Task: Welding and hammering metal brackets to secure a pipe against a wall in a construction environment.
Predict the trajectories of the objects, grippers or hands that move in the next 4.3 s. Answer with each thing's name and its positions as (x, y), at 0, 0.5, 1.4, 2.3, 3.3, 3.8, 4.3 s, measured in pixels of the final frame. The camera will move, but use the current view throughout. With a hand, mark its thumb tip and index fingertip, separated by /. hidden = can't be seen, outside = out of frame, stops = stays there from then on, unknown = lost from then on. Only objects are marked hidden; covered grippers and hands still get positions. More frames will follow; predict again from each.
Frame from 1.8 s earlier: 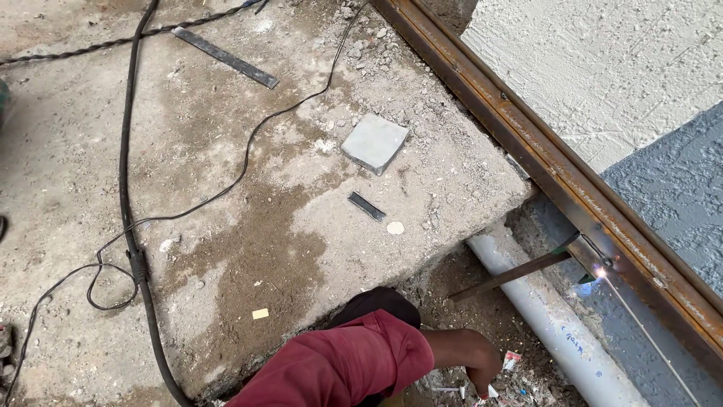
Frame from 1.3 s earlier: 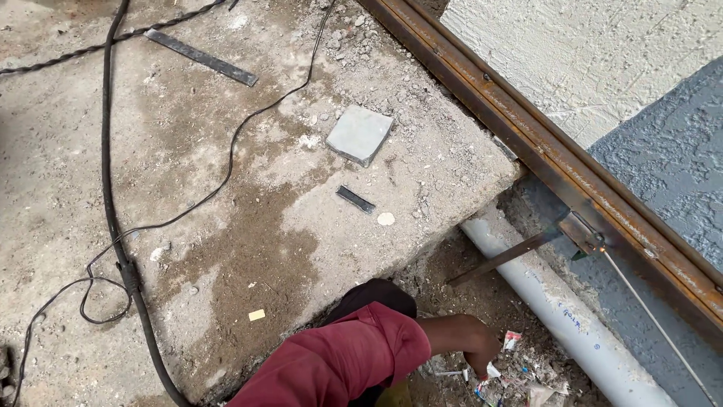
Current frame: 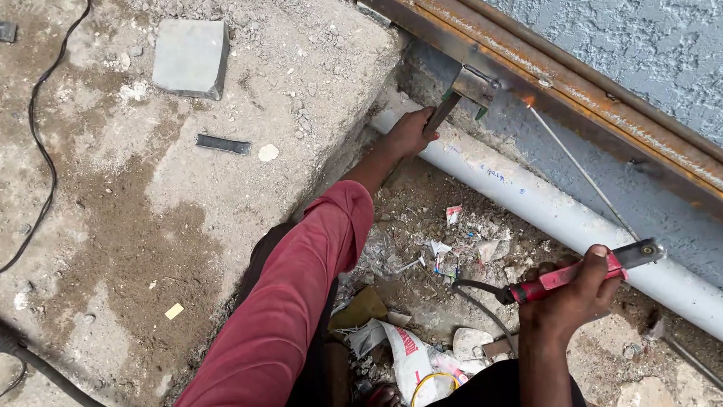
red welding electrode holder: (582, 272) (609, 297) (606, 301) (575, 274) (575, 276) (485, 262) (438, 241)
right hand: (601, 252)/(595, 256) (650, 283)/(639, 272) (646, 287)/(631, 275) (558, 257)/(587, 261) (558, 254)/(597, 257) (451, 256)/(500, 235) (425, 253)/(456, 220)

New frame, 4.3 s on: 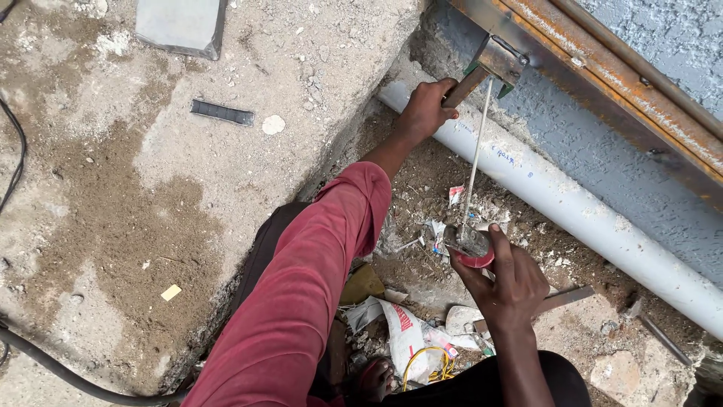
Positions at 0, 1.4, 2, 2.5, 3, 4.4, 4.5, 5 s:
red welding electrode holder: (470, 248) (468, 247) (601, 307) (530, 271) (479, 243) (465, 238) (463, 237) (460, 233)
left hand: (458, 115)/(458, 88) (455, 125)/(443, 106) (428, 119)/(438, 92) (444, 321)/(442, 320) (412, 349)/(414, 343) stops
right hand: (453, 256)/(495, 228) (452, 255)/(490, 223) (545, 276)/(643, 289) (490, 259)/(564, 245) (453, 238)/(499, 218) (445, 239)/(487, 210) stops

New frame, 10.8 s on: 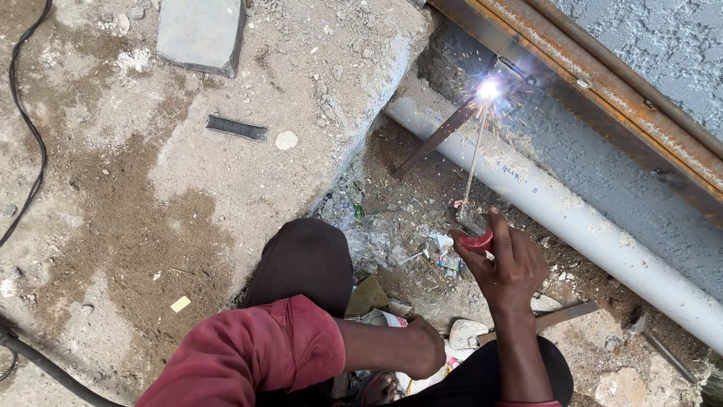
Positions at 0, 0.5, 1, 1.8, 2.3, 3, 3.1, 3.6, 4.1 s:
red welding electrode holder: (473, 234) (477, 234) (476, 231) (480, 229) (486, 230) (486, 233) (486, 233) (482, 230) (537, 257)
left hand: (412, 364)/(418, 360) (416, 361)/(418, 359) (409, 364)/(416, 358) (407, 357)/(412, 355) (408, 356)/(410, 357) (406, 365)/(409, 359) (405, 367)/(408, 361) (405, 364)/(408, 364) (392, 372)/(397, 367)
right hand: (455, 239)/(494, 212) (457, 235)/(498, 210) (458, 236)/(497, 208) (460, 231)/(502, 206) (468, 229)/(510, 207) (466, 235)/(509, 212) (465, 233)/(508, 212) (460, 232)/(505, 209) (537, 242)/(539, 247)

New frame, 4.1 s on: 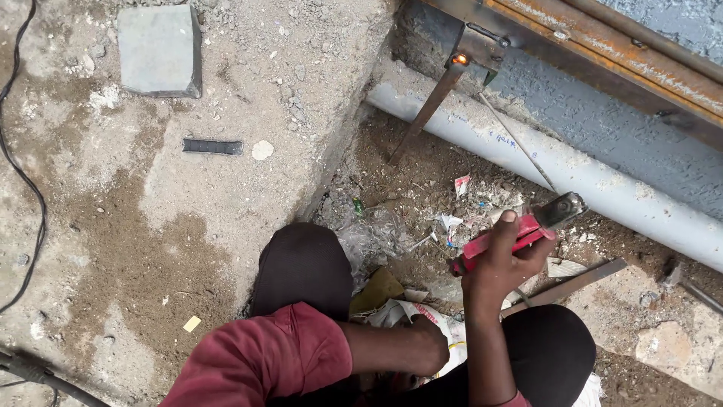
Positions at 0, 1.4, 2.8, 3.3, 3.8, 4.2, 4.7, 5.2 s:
red welding electrode holder: (517, 232) (516, 231) hidden hidden outside outside outside outside
rusty angle iron bar: (561, 291) (561, 291) (561, 291) (561, 291) (561, 291) (561, 291) (584, 306) (684, 335)
left hand: (418, 367)/(423, 362) (393, 366)/(390, 361) (424, 176)/(414, 181) (405, 227)/(403, 241) (522, 268)/(498, 277) (550, 304)/(530, 298) (556, 309)/(564, 287) (631, 327)/(636, 311)
right hand: (512, 217)/(520, 222) (527, 216)/(530, 214) unknown

